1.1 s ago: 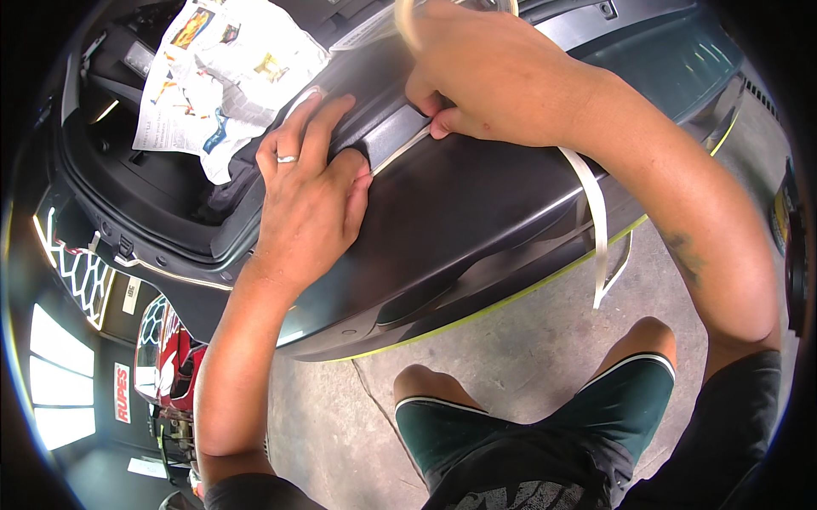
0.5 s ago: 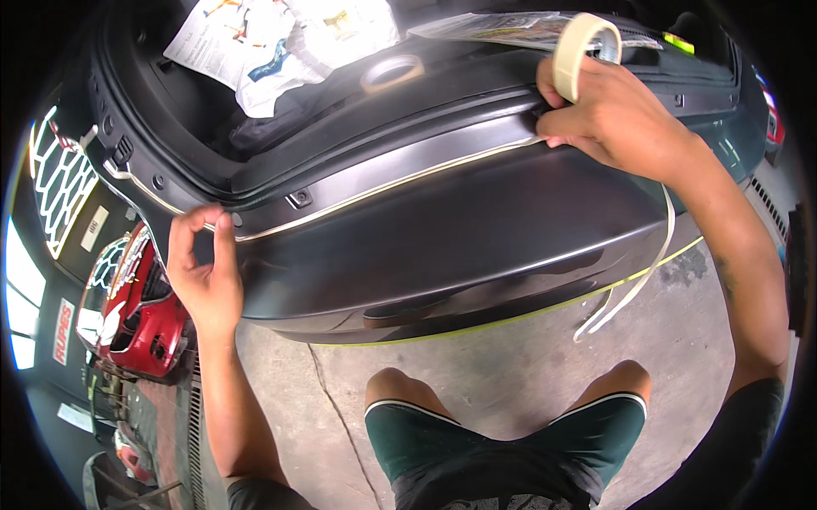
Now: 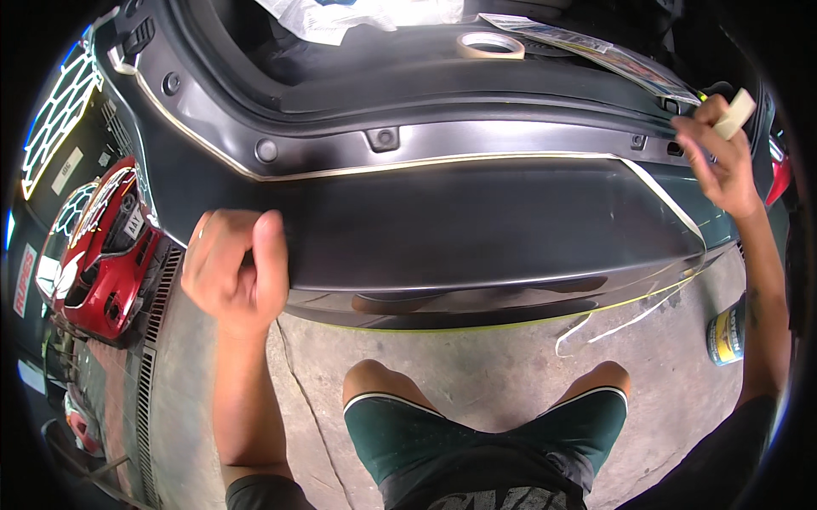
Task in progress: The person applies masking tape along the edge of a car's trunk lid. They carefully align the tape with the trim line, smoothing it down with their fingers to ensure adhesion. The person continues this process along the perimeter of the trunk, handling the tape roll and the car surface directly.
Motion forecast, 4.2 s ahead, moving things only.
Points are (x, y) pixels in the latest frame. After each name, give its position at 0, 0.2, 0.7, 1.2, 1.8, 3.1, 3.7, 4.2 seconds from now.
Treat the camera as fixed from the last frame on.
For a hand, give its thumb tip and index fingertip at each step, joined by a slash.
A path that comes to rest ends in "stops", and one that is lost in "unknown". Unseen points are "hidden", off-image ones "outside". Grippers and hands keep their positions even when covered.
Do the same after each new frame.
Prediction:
cream masking tape roll: (733, 116) (694, 83) (497, 81) (482, 104) (456, 89) (459, 108) (458, 101) (430, 76)
left hand: (261, 217)/(266, 228) (306, 289)/(303, 264) (334, 297)/(330, 270) (343, 305)/(336, 275) (346, 306)/(336, 275) (353, 315)/(341, 277) stops
right hand: (686, 137)/(681, 123) (629, 139)/(627, 124) (441, 163)/(442, 153) (422, 166)/(424, 153) (415, 159)/(412, 148) (420, 161)/(416, 152) (420, 160)/(414, 149) (399, 163)/(394, 150)

